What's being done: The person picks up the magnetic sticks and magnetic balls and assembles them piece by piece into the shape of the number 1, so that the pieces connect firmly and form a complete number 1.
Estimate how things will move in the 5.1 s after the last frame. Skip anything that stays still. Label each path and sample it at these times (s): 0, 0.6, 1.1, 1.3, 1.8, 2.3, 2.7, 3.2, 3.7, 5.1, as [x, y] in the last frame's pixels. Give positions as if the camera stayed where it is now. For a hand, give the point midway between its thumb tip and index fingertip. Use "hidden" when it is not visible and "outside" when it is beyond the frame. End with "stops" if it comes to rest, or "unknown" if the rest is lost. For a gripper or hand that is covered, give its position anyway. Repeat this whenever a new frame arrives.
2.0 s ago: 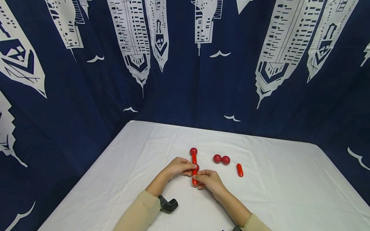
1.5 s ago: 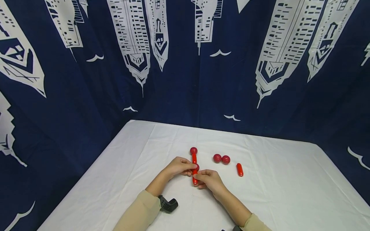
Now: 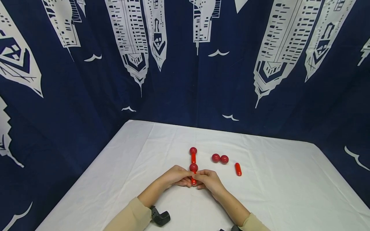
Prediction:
right hand: [197, 175] [198, 175] [204, 172] [209, 166] [221, 152] [224, 145] [221, 150] [218, 157] [218, 158] [214, 156]

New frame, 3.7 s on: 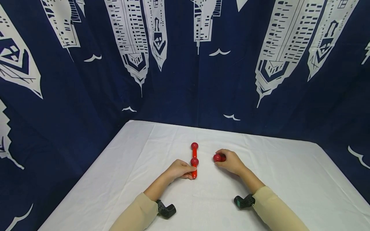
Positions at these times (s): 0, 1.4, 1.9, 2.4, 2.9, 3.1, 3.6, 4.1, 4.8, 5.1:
red magnetic ball: [217, 158] [213, 156] [211, 159] [206, 164] [204, 170] [203, 173] [198, 179] [196, 182] stops
right hand: [220, 158] [216, 157] [213, 159] [208, 164] [206, 171] [205, 174] [201, 180] [199, 183] stops

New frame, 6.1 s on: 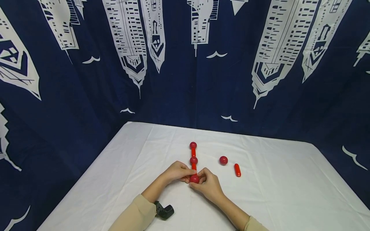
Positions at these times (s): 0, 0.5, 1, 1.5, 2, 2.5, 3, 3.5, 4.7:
right hand: [197, 181] [198, 180] [198, 179] [199, 178] [205, 176] [213, 173] [225, 170] [235, 166] [240, 168]

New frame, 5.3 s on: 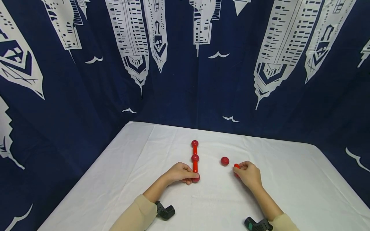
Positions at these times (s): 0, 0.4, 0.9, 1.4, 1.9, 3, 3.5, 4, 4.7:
orange-red magnetic stick: [237, 169] [233, 172] [226, 174] [220, 177] [213, 181] [200, 190] [197, 188] stops
right hand: [241, 168] [237, 169] [229, 171] [223, 173] [216, 177] [202, 186] [200, 185] stops

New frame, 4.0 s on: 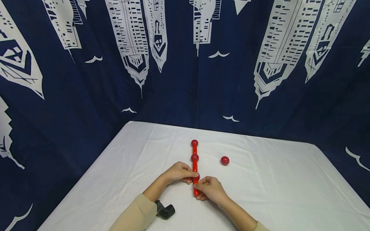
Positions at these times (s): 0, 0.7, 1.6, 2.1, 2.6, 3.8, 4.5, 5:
red magnetic ball: [195, 176] [196, 177] [195, 176] [195, 177] [196, 175] [197, 169] stops
orange-red magnetic stick: [196, 187] [196, 188] [196, 188] [196, 188] [196, 188] [197, 179] stops
left hand: [200, 177] [200, 177] [198, 185] [201, 186] [201, 186] [201, 178] stops
right hand: [199, 185] [199, 186] [199, 186] [199, 186] [199, 186] [203, 183] [220, 170] [231, 161]

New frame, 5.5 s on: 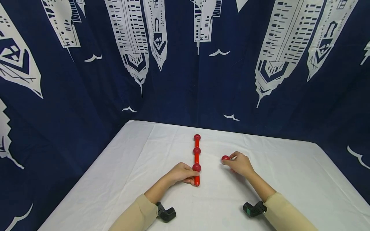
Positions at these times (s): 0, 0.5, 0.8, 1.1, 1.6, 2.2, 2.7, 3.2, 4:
red magnetic ball: [225, 159] [226, 159] [226, 159] [227, 159] [221, 163] [215, 170] [211, 176] [203, 185] [199, 190]
right hand: [231, 161] [230, 161] [230, 161] [230, 161] [224, 164] [217, 171] [213, 177] [206, 188] [201, 192]

